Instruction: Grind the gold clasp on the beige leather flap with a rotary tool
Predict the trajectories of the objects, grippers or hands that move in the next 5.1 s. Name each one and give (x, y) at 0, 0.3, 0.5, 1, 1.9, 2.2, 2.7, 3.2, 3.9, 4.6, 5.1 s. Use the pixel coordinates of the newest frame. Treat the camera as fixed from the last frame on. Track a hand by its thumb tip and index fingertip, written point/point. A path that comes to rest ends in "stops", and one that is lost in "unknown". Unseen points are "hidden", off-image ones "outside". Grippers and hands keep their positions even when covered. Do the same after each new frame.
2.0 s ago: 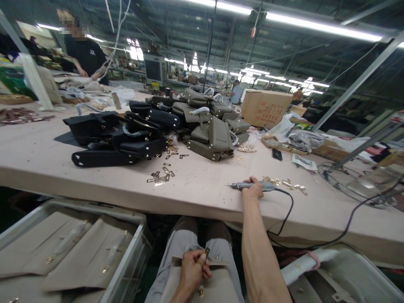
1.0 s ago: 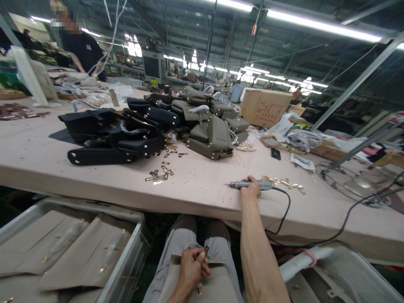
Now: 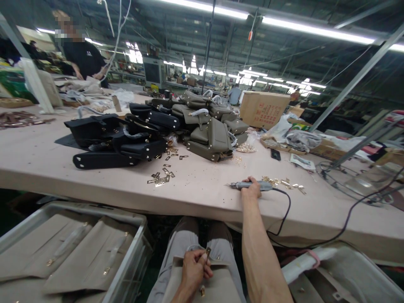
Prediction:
grey corded rotary tool: (252, 185) (257, 192) (262, 206) (238, 233) (232, 237) (231, 237) (227, 237) (248, 242) (275, 240) (254, 184) (251, 184)
beige leather bag with gold clasp: (202, 286) (201, 288) (204, 287) (208, 291) (205, 294) (206, 295) (205, 296) (208, 294) (211, 290) (204, 284) (203, 282)
left hand: (210, 250)/(210, 260) (208, 249)/(209, 262) (208, 249)/(209, 262) (209, 252)/(211, 262) (209, 253)/(211, 263) (209, 254)/(211, 264) (209, 255)/(212, 267) (209, 252)/(212, 260) (211, 251)/(212, 246) (208, 243)/(207, 247) (208, 242)/(207, 248)
right hand: (249, 178)/(255, 182) (254, 181)/(259, 184) (255, 197)/(259, 199) (227, 222)/(232, 224) (219, 225)/(222, 230) (215, 227)/(218, 232) (212, 231)/(216, 233) (230, 233)/(233, 236) (263, 228)/(266, 228) (253, 177)/(257, 182) (249, 177)/(255, 182)

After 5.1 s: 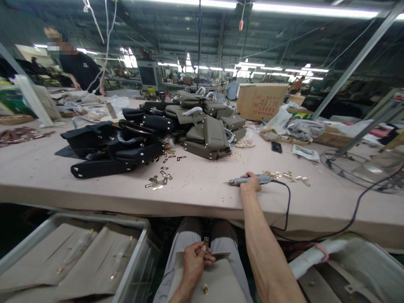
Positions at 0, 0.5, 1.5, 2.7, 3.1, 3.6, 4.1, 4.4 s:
grey corded rotary tool: (251, 180) (251, 180) (251, 180) (250, 180) (250, 180) (258, 194) (234, 233) (230, 232)
right hand: (248, 174)/(254, 178) (248, 174)/(254, 178) (247, 173)/(253, 178) (247, 173)/(252, 177) (246, 173)/(252, 177) (254, 186)/(257, 189) (223, 222)/(228, 224) (218, 224)/(222, 224)

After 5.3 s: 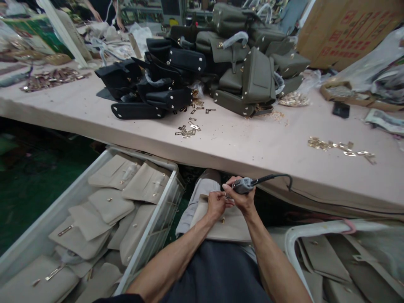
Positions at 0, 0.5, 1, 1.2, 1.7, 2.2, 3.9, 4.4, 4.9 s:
grey corded rotary tool: (241, 186) (240, 185) (248, 185) (249, 186) (254, 186) (261, 184) (234, 180) (235, 179) (237, 179)
right hand: (225, 184)/(228, 187) (224, 185)/(227, 186) (232, 183)/(235, 184) (234, 183)/(236, 185) (240, 181)/(243, 183) (248, 175)/(252, 176) (229, 188)/(231, 187) unknown

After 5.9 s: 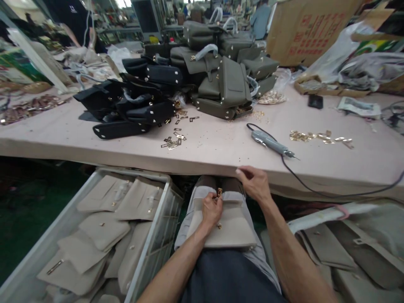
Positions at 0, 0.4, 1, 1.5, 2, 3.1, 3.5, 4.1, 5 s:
right hand: (241, 170)/(240, 168) (224, 197)/(218, 190) (222, 189)/(217, 189) (221, 190)/(219, 192) (223, 190)/(221, 194) (222, 191)/(219, 193) (224, 196)/(218, 190) (224, 198)/(219, 192) (223, 198)/(219, 195)

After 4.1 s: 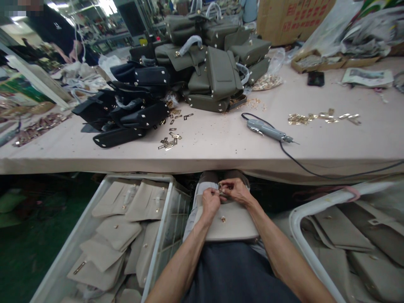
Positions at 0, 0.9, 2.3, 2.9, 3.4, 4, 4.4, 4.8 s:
right hand: (224, 191)/(219, 186) (223, 192)/(219, 189) (219, 189)/(221, 190) (218, 188)/(220, 188) (220, 189)/(219, 187) (221, 188)/(218, 191) (223, 177)/(223, 180) (241, 135)/(239, 138)

